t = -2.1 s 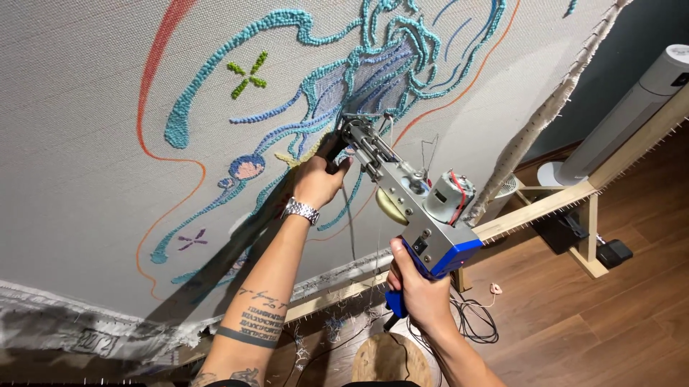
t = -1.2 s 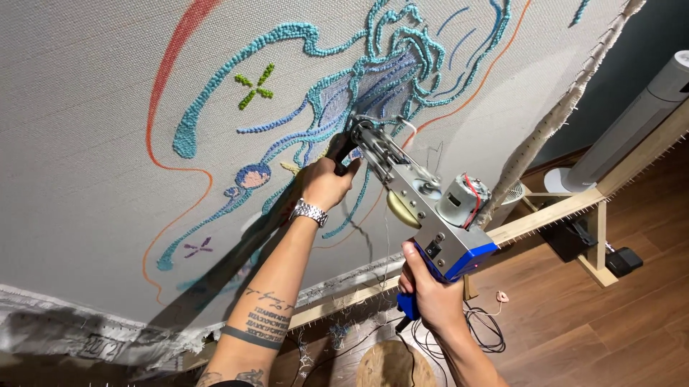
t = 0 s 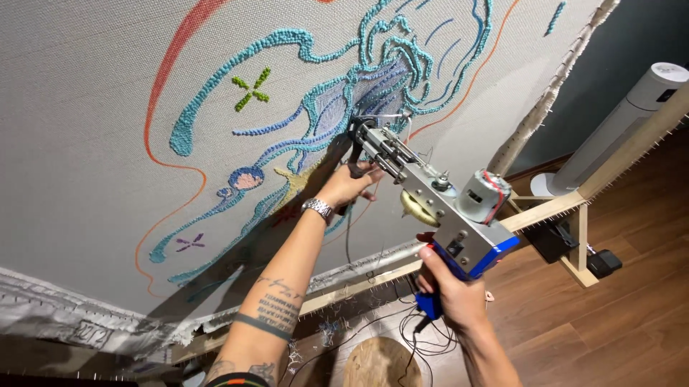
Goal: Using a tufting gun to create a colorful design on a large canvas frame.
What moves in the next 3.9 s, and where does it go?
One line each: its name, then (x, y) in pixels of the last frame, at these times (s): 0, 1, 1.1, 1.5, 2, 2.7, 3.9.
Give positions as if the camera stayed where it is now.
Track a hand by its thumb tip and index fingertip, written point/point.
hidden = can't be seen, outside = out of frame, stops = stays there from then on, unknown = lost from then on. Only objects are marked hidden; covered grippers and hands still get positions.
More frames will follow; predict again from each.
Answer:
silver and blue tufting gun: (441, 212) (506, 229) (494, 224) (467, 218) (487, 230) (488, 228) (456, 216)
left hand: (383, 175)/(379, 174) (419, 208)/(429, 208) (412, 208)/(424, 210) (398, 204)/(403, 209) (401, 220)/(414, 216) (401, 217)/(414, 213) (391, 201)/(397, 206)
right hand: (424, 253)/(425, 251) (510, 291)/(506, 271) (500, 288)/(503, 273) (466, 279)/(474, 288) (490, 287)/(473, 262) (490, 287)/(476, 270) (452, 272)/(461, 283)

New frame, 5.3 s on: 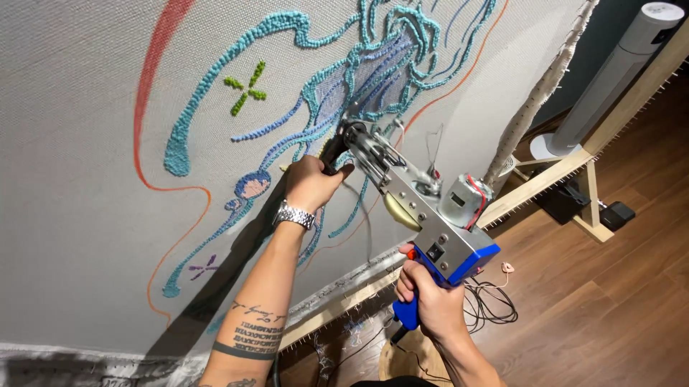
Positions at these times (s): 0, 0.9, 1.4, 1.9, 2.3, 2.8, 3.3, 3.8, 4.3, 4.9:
silver and blue tufting gun: (424, 215) (429, 209) (436, 206) (441, 203) (444, 197) (483, 194) (554, 189) (595, 188) (601, 194) (570, 204)
left hand: (350, 168)/(328, 187) (355, 161)/(332, 182) (359, 154)/(337, 177) (365, 148)/(340, 173) (368, 142)/(345, 167) (409, 162)/(405, 155) (464, 169)/(465, 178) (450, 149)/(428, 142) (371, 112)/(368, 107) (366, 132)/(365, 145)
right hand: (408, 265)/(403, 250) (414, 261)/(407, 245) (421, 252)/(414, 237) (428, 248)/(421, 234) (432, 242)/(425, 232) (477, 250)/(469, 251) (564, 251)/(559, 222) (604, 255)/(581, 225) (609, 266)/(602, 233) (584, 276)/(570, 250)

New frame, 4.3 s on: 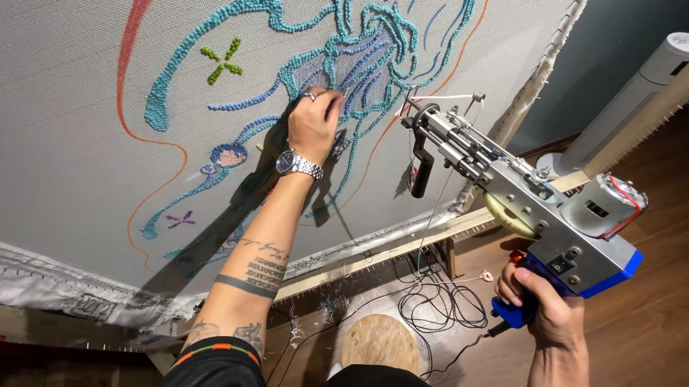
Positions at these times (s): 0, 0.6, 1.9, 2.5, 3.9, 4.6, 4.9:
silver and blue tufting gun: (527, 205) (499, 211) (446, 206) (416, 192) (390, 197) (398, 194) (399, 194)
left hand: (340, 100)/(338, 95) (324, 116)/(325, 129) (387, 199)/(388, 200) (377, 181)/(374, 174) (335, 150)/(313, 165) (340, 146)/(318, 166) (341, 144)/(320, 167)
right hand: (521, 274)/(522, 242) (497, 279)/(492, 255) (439, 266)/(441, 280) (404, 251)/(399, 241) (362, 244)/(359, 227) (374, 240)/(371, 223) (375, 241)/(371, 224)

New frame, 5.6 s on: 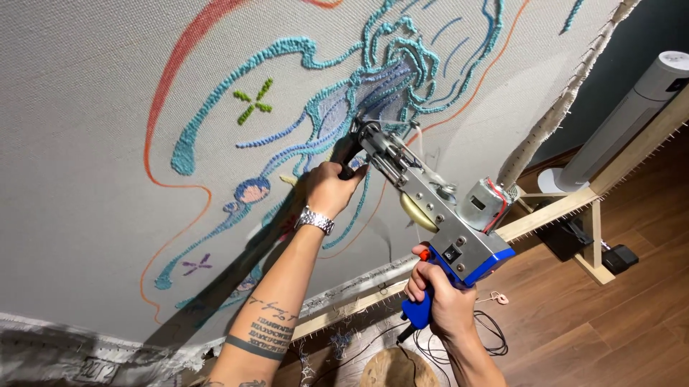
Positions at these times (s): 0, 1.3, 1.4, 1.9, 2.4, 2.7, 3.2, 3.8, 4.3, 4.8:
silver and blue tufting gun: (438, 217) (439, 211) (439, 211) (444, 209) (468, 202) (519, 211) (566, 215) (571, 230) (536, 247) (530, 238)
left hand: (366, 168)/(345, 189) (371, 160)/(352, 187) (373, 159)/(351, 186) (376, 154)/(353, 182) (403, 171)/(397, 171) (442, 191)/(445, 199) (477, 190)/(483, 185) (472, 203)/(478, 203) (446, 240)/(450, 238) (441, 240)/(438, 238)
right hand: (422, 269)/(415, 250) (424, 263)/(414, 244) (426, 263)/(417, 243) (429, 256)/(421, 240) (465, 261)/(460, 270) (528, 278)/(513, 258) (578, 288)/(552, 256) (595, 305)/(582, 267) (564, 320)/(537, 287) (558, 310)/(535, 272)

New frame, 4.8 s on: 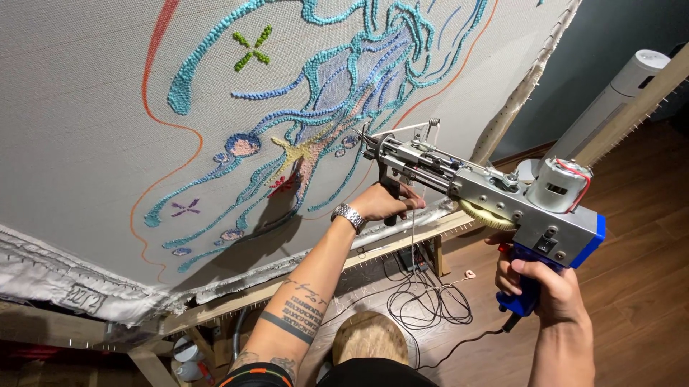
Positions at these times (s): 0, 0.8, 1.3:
left hand: (422, 207)/(420, 207) (415, 195)/(423, 196) (415, 197)/(425, 196)
right hand: (518, 266)/(503, 235) (506, 264)/(498, 246) (506, 261)/(489, 241)

